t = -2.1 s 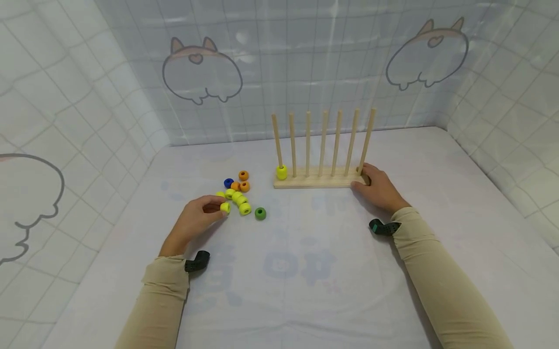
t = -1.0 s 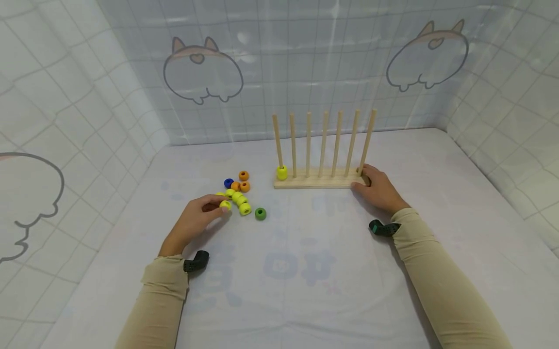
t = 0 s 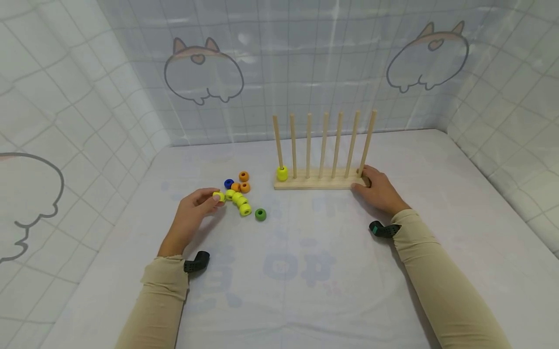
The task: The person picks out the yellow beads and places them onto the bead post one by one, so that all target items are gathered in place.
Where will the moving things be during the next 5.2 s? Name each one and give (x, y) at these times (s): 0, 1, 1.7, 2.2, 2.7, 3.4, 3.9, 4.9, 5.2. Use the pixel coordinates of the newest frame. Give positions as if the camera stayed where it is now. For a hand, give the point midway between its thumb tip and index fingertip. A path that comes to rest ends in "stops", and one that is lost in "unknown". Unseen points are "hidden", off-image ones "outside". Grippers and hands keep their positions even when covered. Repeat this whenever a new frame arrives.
yellow bead: (218, 197) (228, 181) (239, 166) (249, 156) (255, 148) (258, 137) (259, 127) (265, 115) (266, 113)
left hand: (210, 194) (220, 179) (231, 162) (241, 152) (249, 146) (251, 134) (253, 125) (259, 111) (259, 108)

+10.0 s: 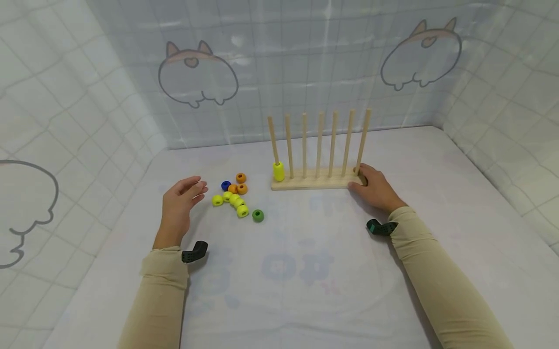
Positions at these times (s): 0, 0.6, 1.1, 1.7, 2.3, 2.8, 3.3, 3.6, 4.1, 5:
yellow bead: (218, 201) (218, 201) (218, 201) (218, 201) (218, 200) (217, 200) (213, 197) (214, 196) (211, 190) (219, 179)
left hand: (193, 180) (190, 187) (199, 191) (205, 195) (208, 199) (208, 200) (204, 196) (205, 196) (203, 187) (211, 175)

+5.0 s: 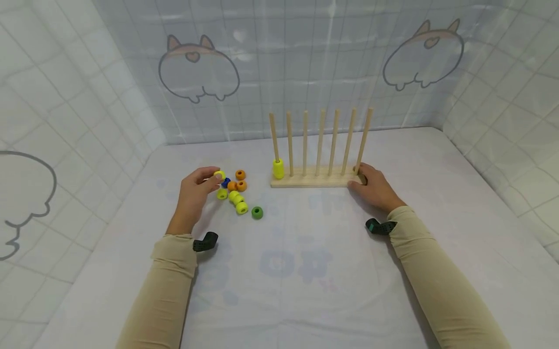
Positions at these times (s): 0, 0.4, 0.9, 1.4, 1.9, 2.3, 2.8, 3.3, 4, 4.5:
yellow bead: (219, 175) (229, 168) (236, 161) (242, 158) (250, 149) (254, 134) (255, 118) (261, 112) (268, 111) (269, 110)
left hand: (210, 172) (221, 165) (228, 158) (234, 154) (242, 145) (246, 131) (247, 116) (253, 108) (260, 108) (262, 107)

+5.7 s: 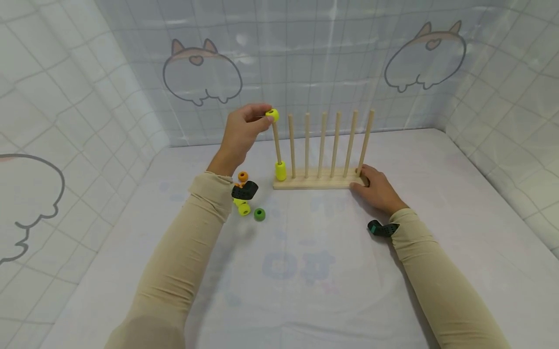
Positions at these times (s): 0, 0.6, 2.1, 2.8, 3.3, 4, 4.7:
yellow bead: (273, 115) (275, 120) (279, 161) stops
left hand: (265, 112) (266, 113) (212, 167) (206, 180) (211, 185) (214, 190) (217, 192)

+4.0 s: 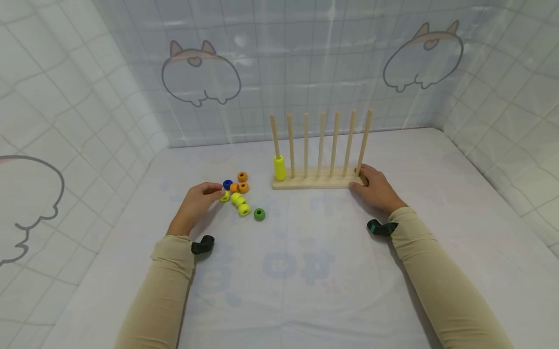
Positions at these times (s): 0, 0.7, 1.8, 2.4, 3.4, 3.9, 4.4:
yellow bead: (225, 196) (226, 196) (225, 182) (232, 175) (247, 152) (249, 138) (254, 128)
left hand: (214, 191) (217, 192) (215, 178) (222, 171) (236, 148) (238, 134) (243, 124)

